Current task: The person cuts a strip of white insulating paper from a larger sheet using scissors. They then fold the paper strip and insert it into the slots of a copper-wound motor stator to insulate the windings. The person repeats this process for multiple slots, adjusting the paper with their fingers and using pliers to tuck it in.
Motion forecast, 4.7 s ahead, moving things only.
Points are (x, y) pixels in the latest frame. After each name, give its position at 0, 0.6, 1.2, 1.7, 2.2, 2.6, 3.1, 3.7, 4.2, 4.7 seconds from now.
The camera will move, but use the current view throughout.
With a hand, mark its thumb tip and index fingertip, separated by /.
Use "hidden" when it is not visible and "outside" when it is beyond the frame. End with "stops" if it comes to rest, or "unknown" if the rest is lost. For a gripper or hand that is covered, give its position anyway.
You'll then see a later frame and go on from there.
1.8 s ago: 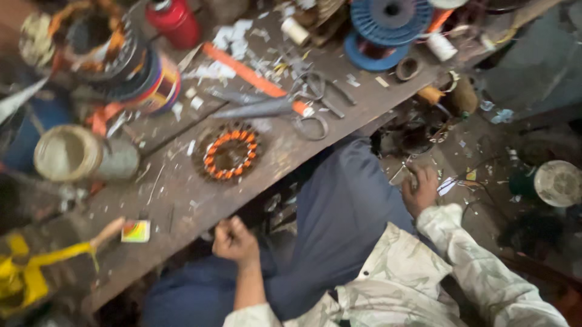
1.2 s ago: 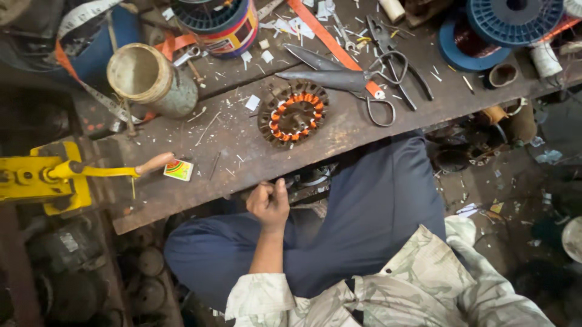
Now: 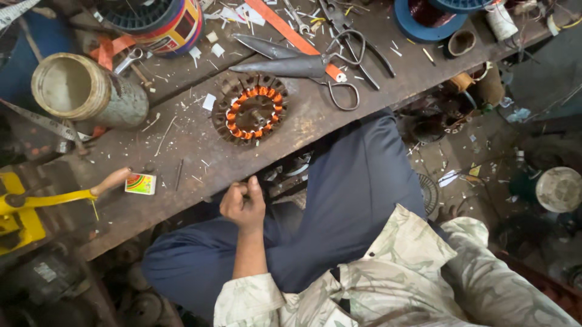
left hand: (252, 176)/(247, 193) (253, 175)/(247, 194) (266, 178)/(257, 196) (270, 179)/(259, 198) (291, 187)/(280, 184) (211, 224)/(185, 203) (229, 221)/(210, 219) (233, 215)/(216, 213) (234, 215)/(219, 217) (236, 215)/(221, 217)
right hand: (431, 213)/(436, 208) (427, 216)/(431, 212) (424, 210)/(428, 207) (424, 208)/(427, 206) (412, 163)/(414, 156) (349, 161)/(393, 127) (339, 150)/(389, 113) (343, 147)/(389, 112) (343, 148)/(387, 112) (351, 144)/(389, 114)

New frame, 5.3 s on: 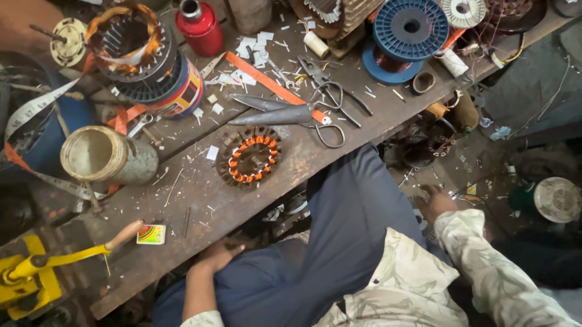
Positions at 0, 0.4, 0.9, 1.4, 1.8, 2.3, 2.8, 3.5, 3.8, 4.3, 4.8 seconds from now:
large metal scissors: (293, 114) (293, 114) (293, 114) (293, 114) (293, 114) (293, 114) (312, 131) (335, 152) (331, 266) (314, 243) (306, 242)
large white paper sheet: hidden (462, 255) (546, 230) (524, 187) (470, 109) (220, 142) (221, 145) (215, 141) (215, 142) (213, 143) (213, 147)
left hand: (242, 249)/(238, 243) (229, 236)/(220, 237) (230, 234)/(216, 225) (231, 235)/(213, 223) (276, 257)/(265, 241) (252, 219)/(228, 222) (247, 240)/(210, 219) (246, 235)/(208, 220) (240, 235)/(201, 219) (240, 239)/(200, 222) (246, 241)/(202, 225)
right hand: (410, 194)/(420, 180) (448, 243)/(474, 214) (490, 240)/(502, 230) (475, 195)/(477, 183) (412, 110)/(391, 90) (279, 212)/(261, 209) (312, 135)/(297, 118) (344, 170)/(338, 136) (395, 279)/(339, 279) (342, 272)/(317, 241) (331, 269)/(311, 240)

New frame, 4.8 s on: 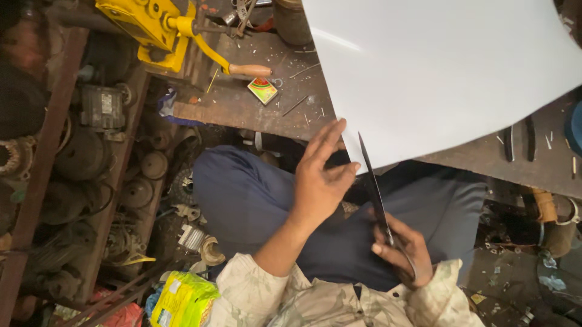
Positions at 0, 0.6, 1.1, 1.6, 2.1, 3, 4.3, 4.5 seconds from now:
large metal scissors: (381, 213) (374, 182) (371, 183) (373, 184) (373, 168) (368, 151) (356, 169) (356, 161)
large white paper sheet: (432, 64) (427, 73) (428, 72) (451, 94) (468, 124) (480, 122) (459, 120) (472, 108)
narrow white paper strip: hidden hidden hidden hidden hidden hidden (352, 188) (364, 197)
left hand: (356, 166)/(343, 119) (357, 178)/(349, 132) (342, 130)/(333, 99) (353, 153)/(349, 118) (365, 170)/(359, 134) (361, 141)/(352, 101) (335, 141)/(314, 110) (332, 116)/(326, 115)
right hand: (374, 251)/(373, 215) (373, 219)/(364, 191) (364, 220)/(362, 192) (368, 222)/(364, 206) (363, 213)/(363, 200) (365, 208)/(367, 200) (349, 194)/(346, 194) (356, 203)/(354, 205)

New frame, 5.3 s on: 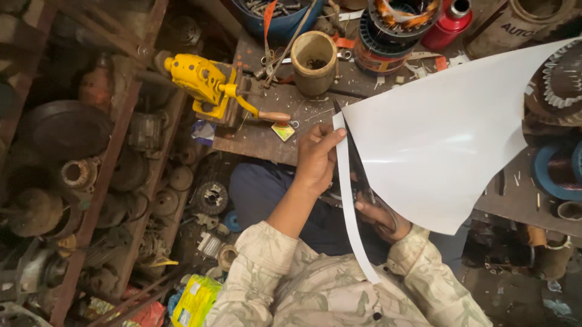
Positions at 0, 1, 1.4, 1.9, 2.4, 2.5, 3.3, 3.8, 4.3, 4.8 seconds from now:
large metal scissors: (361, 177) (368, 240) (370, 236) (372, 234) (381, 216) (380, 217) (385, 231) (390, 247) (388, 274) (389, 273)
large white paper sheet: (436, 136) (334, 52) (300, 23) (293, 40) stops
narrow white paper strip: (348, 202) (315, 90) (303, 50) (330, 99) (345, 176) (346, 177) (349, 199) (354, 168) (384, 184) (399, 101)
right hand: (359, 209)/(365, 212) (368, 268)/(372, 232) (366, 259)/(368, 228) (371, 266)/(373, 232) (383, 260)/(370, 217) (381, 260)/(369, 216) (378, 268)/(377, 230) (392, 280)/(400, 249) (403, 303)/(402, 278) (402, 301)/(404, 277)

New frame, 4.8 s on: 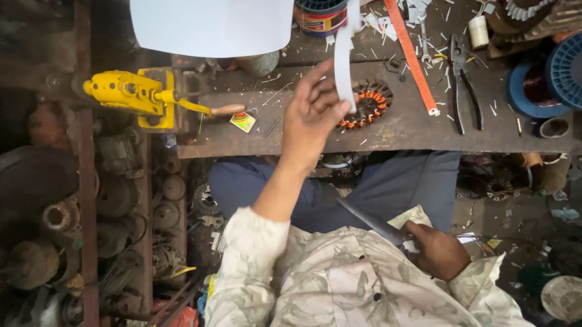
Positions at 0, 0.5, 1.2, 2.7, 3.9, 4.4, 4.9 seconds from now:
large metal scissors: (389, 232) (391, 229) (391, 229) (391, 229) (425, 214) (392, 201) (392, 199)
narrow white paper strip: (343, 59) (343, 47) (484, 65) (484, 222) (345, 89) (350, 88) (354, 87)
left hand: (347, 105)/(330, 67) (348, 82)/(348, 76) (372, 120)/(361, 82) (367, 160)/(366, 154) (362, 162)/(357, 127) (368, 157)/(360, 119) (368, 158)/(361, 118)
right hand: (407, 255)/(404, 232) (415, 255)/(398, 222) (441, 84)/(447, 82) (400, 173)/(404, 166) (422, 250)/(415, 208) (381, 247)/(379, 193) (378, 235)/(381, 193)

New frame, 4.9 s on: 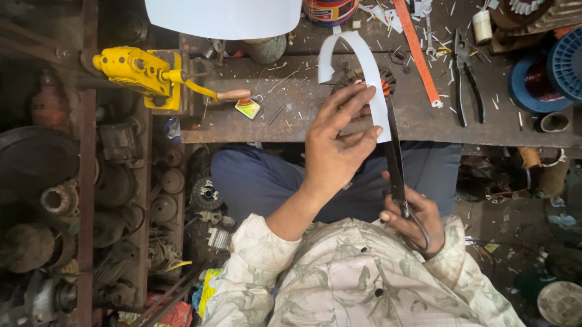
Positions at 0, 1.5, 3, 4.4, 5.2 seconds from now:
large metal scissors: (397, 182) (406, 169) (416, 178) (386, 179) (389, 169)
narrow white paper strip: (366, 59) (392, 93) (337, 111) (357, 61) (371, 68)
left hand: (377, 132)/(372, 89) (390, 166)/(392, 127) (335, 128)/(334, 125) (366, 127)/(361, 92) (375, 143)/(374, 110)
right hand: (382, 218)/(386, 178) (385, 204)/(384, 182) (390, 205)/(406, 171) (373, 210)/(375, 176) (375, 204)/(377, 172)

